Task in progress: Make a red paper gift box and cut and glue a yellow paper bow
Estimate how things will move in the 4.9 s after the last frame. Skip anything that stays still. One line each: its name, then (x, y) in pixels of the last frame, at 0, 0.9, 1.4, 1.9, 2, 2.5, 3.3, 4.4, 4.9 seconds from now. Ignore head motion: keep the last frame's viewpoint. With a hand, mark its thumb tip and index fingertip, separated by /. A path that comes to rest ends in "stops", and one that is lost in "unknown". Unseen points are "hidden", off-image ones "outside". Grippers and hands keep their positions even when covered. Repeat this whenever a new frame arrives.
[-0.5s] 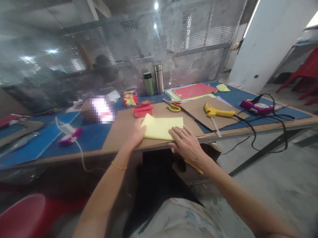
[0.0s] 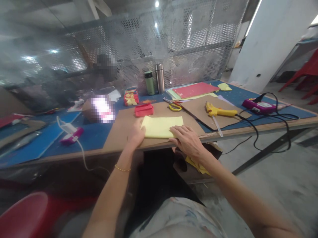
left hand: (143, 127)/(144, 119) (142, 127)/(143, 120) (142, 127)/(144, 121) (142, 128)/(144, 121) (142, 129)/(144, 121) (144, 130)/(147, 127) (144, 129)/(147, 128) (165, 125)/(157, 120) (165, 125)/(158, 119)
right hand: (169, 138)/(168, 131) (172, 136)/(171, 138) (172, 137)/(171, 140) (173, 138)/(171, 140) (173, 138)/(171, 140) (173, 139)/(171, 141) (174, 139)/(173, 141) (173, 136)/(174, 141) (176, 122)/(176, 126)

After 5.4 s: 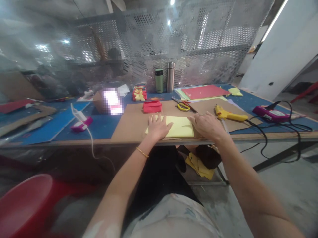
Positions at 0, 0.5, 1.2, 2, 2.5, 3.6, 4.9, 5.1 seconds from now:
yellow paper sheet: (174, 127) (171, 125) (171, 124) (170, 124) stops
left hand: (172, 122)/(165, 116) (167, 122)/(164, 115) (167, 122)/(164, 116) (172, 144)/(164, 130) (166, 144)/(157, 128) (176, 140)/(171, 131) (151, 121)/(150, 124) (150, 120)/(151, 123)
right hand: (187, 118)/(191, 121) (167, 142)/(171, 127) (169, 141)/(165, 129) (172, 143)/(170, 130) (171, 143)/(169, 131) (181, 137)/(182, 141) (186, 119)/(194, 124) (185, 120)/(186, 122)

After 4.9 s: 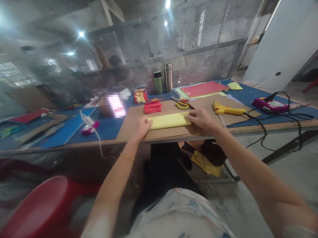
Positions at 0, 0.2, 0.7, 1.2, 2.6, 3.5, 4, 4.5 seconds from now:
right hand: (185, 117)/(193, 121) (184, 118)/(186, 120) (186, 118)/(187, 114) (185, 117)/(187, 115) (188, 110)/(186, 108) (172, 117)/(172, 113) (174, 112)/(175, 113) (175, 112)/(176, 115)

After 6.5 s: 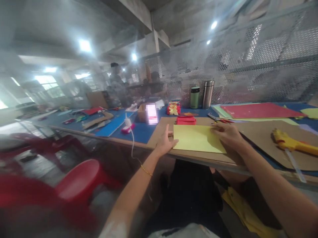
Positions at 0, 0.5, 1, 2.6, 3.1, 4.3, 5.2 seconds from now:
left hand: (177, 140)/(169, 124) (178, 139)/(176, 130) (185, 153)/(186, 143) (180, 132)/(181, 128) (178, 130)/(180, 132) (178, 137)/(178, 141) (184, 139)/(194, 137)
right hand: (210, 129)/(208, 129) (212, 130)/(208, 124) (212, 149)/(208, 146) (206, 135)/(208, 133) (213, 134)/(209, 136) (215, 143)/(215, 147) (207, 142)/(204, 142)

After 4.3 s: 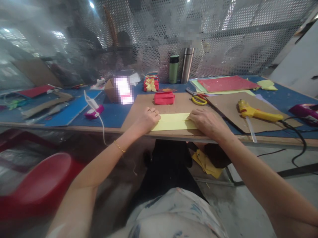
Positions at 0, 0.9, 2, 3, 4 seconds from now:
left hand: (156, 118)/(156, 122) (162, 119)/(172, 116) (153, 122)/(154, 123) (168, 131)/(162, 128) unknown
right hand: (191, 120)/(191, 124) (184, 120)/(182, 121) (182, 125)/(184, 120) (191, 126)/(184, 129) (187, 121)/(180, 114)

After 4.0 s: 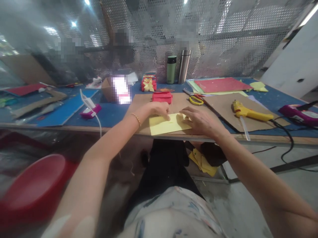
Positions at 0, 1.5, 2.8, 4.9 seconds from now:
yellow paper sheet: (170, 124) (170, 132) (167, 116) (170, 123)
right hand: (184, 121)/(178, 114) (187, 145)/(187, 142) (184, 119)/(184, 118) unknown

